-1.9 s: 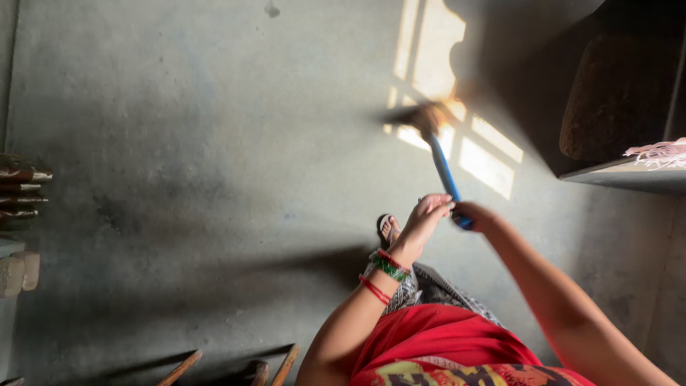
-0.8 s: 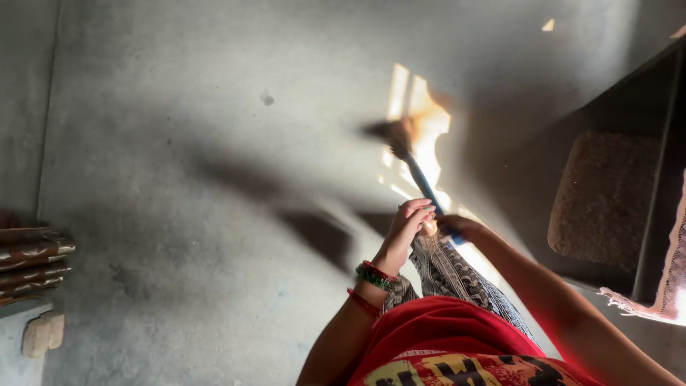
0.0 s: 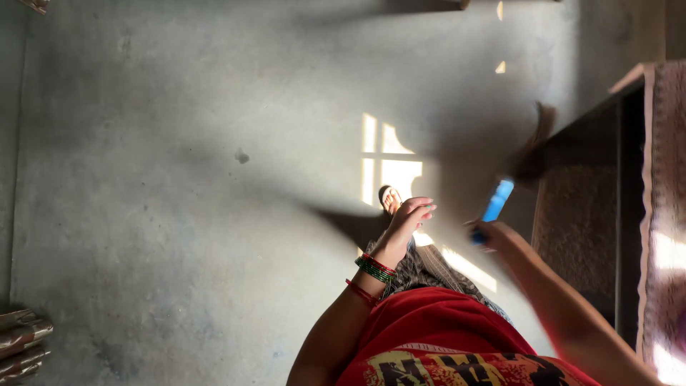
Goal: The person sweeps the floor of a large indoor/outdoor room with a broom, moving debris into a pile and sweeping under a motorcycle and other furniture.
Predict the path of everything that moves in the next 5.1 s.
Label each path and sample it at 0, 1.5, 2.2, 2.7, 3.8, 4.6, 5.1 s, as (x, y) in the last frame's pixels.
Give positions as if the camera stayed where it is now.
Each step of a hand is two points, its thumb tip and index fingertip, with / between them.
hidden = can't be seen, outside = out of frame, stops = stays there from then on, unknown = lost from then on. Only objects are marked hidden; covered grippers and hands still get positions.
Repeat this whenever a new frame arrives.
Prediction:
grass broom with blue handle: (506, 184) (373, 44) (432, 0) outside outside outside outside
left hand: (428, 207)/(431, 202) (421, 22)/(420, 24) (381, 1)/(379, 0) outside outside outside outside
right hand: (468, 219)/(467, 228) (432, 68)/(424, 76) (421, 49)/(429, 51) outside outside outside outside

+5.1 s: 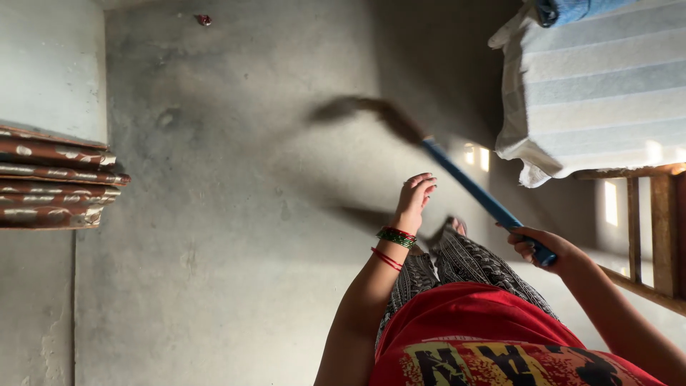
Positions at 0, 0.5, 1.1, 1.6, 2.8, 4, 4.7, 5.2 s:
grass broom with blue handle: (436, 153) (494, 146) (429, 93) (426, 79) outside (245, 27) outside (160, 21)
small crumpled red wrapper: (204, 19) (204, 19) (204, 19) (204, 19) (204, 19) (204, 19) (204, 19) (179, 80)
left hand: (431, 182)/(431, 176) (414, 162)/(415, 158) (438, 114)/(437, 111) (383, 96)/(385, 95) (295, 14)/(297, 16) (225, 5)/(225, 7) (183, 9)/(184, 9) (166, 8)/(168, 11)
right hand: (513, 228)/(499, 226) (472, 196)/(461, 181) (516, 150)/(511, 157) (421, 143)/(427, 146) (383, 22)/(388, 29) (279, 50)/(285, 51) outside outside

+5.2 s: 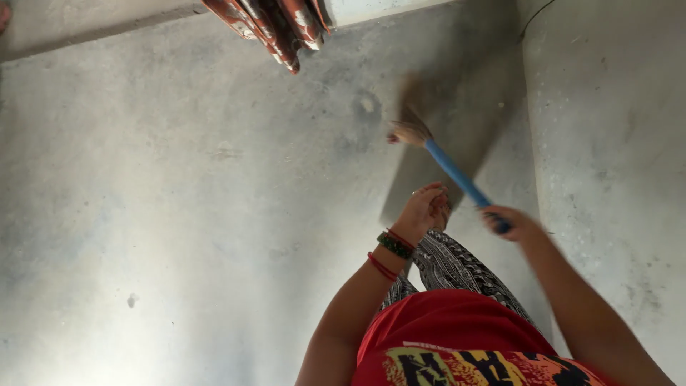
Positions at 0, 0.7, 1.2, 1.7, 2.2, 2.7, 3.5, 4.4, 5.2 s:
grass broom with blue handle: (437, 153) (477, 106) (432, 49) (411, 52) (391, 19) (373, 72) (399, 219) (246, 124) (265, 154)
small crumpled red wrapper: (392, 138) (323, 115) stops
left hand: (436, 189)/(438, 184) (406, 150)/(408, 144) (403, 98)/(406, 92) (351, 109)/(352, 104) (361, 62)/(363, 58) (367, 115)/(364, 112) (382, 198)/(374, 195) (316, 215)/(311, 210) (278, 239)/(276, 233)
right hand: (477, 209)/(474, 210) (460, 157)/(465, 158) (529, 80)/(511, 93) (395, 79)/(398, 80) (486, 3)/(481, 21) (369, 93)/(376, 96) (419, 146)/(424, 144) (334, 121)/(334, 118) (272, 107)/(280, 113)

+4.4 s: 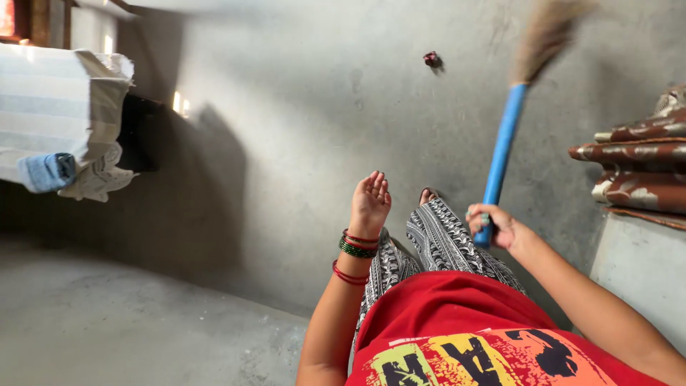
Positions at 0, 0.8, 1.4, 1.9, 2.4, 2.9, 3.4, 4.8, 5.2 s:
grass broom with blue handle: (514, 104) (467, 117) (417, 24) (383, 38) outside outside outside outside outside
left hand: (368, 179)/(376, 173) (355, 125)/(363, 122) (337, 83)/(345, 80) (355, 10)/(363, 9) outside outside outside outside outside
right hand: (473, 213)/(476, 214) (522, 146)/(510, 154) (429, 129)/(432, 131) (442, 61)/(436, 69) outside outside outside outside outside

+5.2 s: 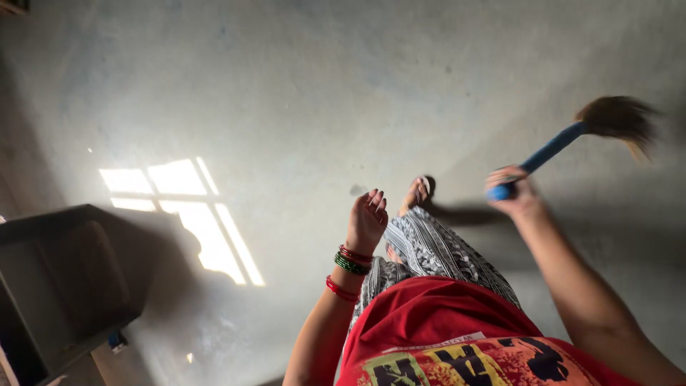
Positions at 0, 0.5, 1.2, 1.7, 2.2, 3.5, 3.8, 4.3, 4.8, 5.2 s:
grass broom with blue handle: (571, 133) (347, 111) (539, 49) (328, 25) (333, 11) outside outside outside outside outside
left hand: (367, 195)/(373, 193) (367, 119)/(375, 117) (345, 65)/(352, 63) (319, 56)/(324, 54) (296, 19)/(302, 18) outside outside outside outside outside
right hand: (516, 171)/(519, 178) (415, 153)/(412, 161) (503, 75)/(506, 85) (385, 100)/(386, 104) (380, 40)/(379, 51) outside outside outside outside outside

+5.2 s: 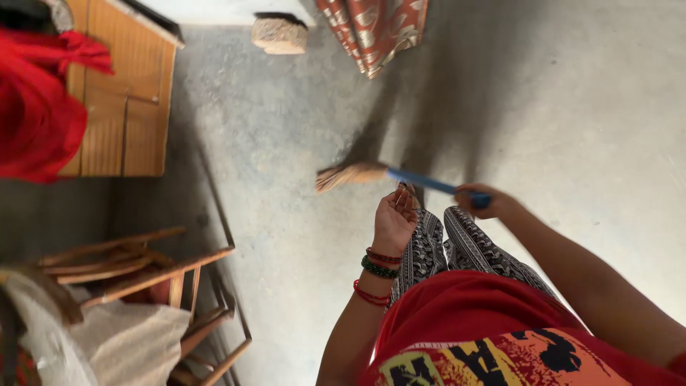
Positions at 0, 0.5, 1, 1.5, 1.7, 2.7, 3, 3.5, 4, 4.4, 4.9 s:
grass broom with blue handle: (398, 174) (569, 64) (386, 80) (535, 11) outside outside (534, 57) outside outside outside outside
left hand: (394, 194)/(401, 190) (389, 144)/(396, 143) (399, 97)/(408, 97) (453, 13)/(460, 13) (469, 7)/(477, 9) (472, 70)/(482, 73) (510, 68)/(520, 73) (601, 14)/(608, 22) outside outside outside
right hand: (456, 188)/(456, 196) (503, 141)/(504, 147) (422, 129)/(426, 133) (548, 75)/(542, 82) (492, 109)/(493, 114) (577, 98)/(577, 107) (555, 154)/(553, 159) outside outside outside outside

